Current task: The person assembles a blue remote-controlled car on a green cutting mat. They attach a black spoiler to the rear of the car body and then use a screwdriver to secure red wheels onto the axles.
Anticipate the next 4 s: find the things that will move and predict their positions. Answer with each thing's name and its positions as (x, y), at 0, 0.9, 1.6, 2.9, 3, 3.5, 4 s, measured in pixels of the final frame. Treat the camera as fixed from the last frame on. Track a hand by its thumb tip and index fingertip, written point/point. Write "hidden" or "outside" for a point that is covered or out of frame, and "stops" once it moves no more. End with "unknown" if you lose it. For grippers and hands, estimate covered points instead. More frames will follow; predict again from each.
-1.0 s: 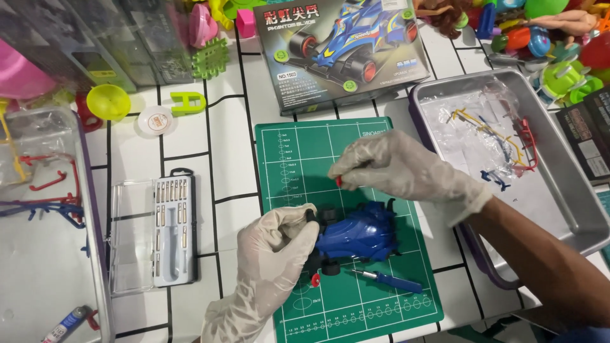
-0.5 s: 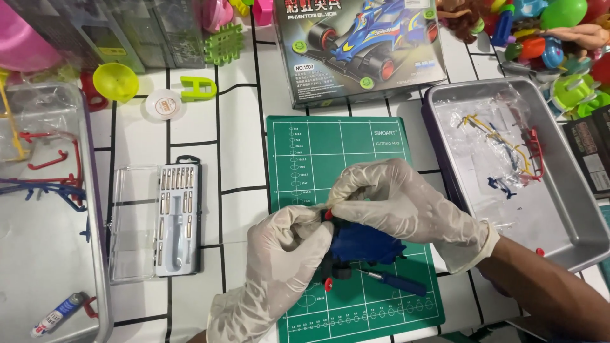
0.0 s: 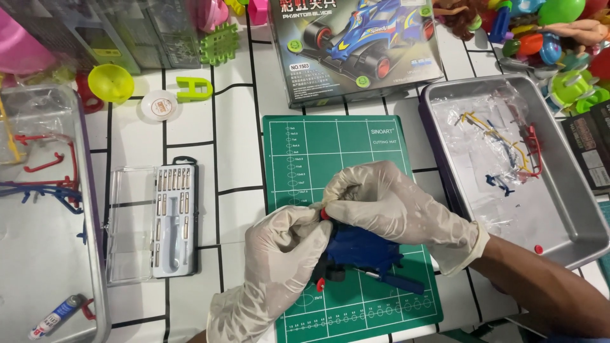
small red roller wheel: (324, 213) (321, 204) (317, 203) (319, 208) (318, 210) (310, 200) (284, 185)
blue toy race car: (357, 250) (358, 241) (352, 247) (352, 255) (350, 254) (346, 244) (326, 223)
left hand: (328, 225)/(327, 219) (317, 210)/(320, 204) (318, 210)/(325, 200) (324, 216)/(319, 205) (323, 215)/(320, 204) (314, 207)/(316, 199) (284, 191)/(287, 186)
right hand: (326, 207)/(327, 211) (321, 201)/(324, 201) (372, 223)/(360, 209) (353, 206)/(330, 204) (348, 209)/(324, 205) (388, 214)/(372, 206) (397, 306)/(400, 275)

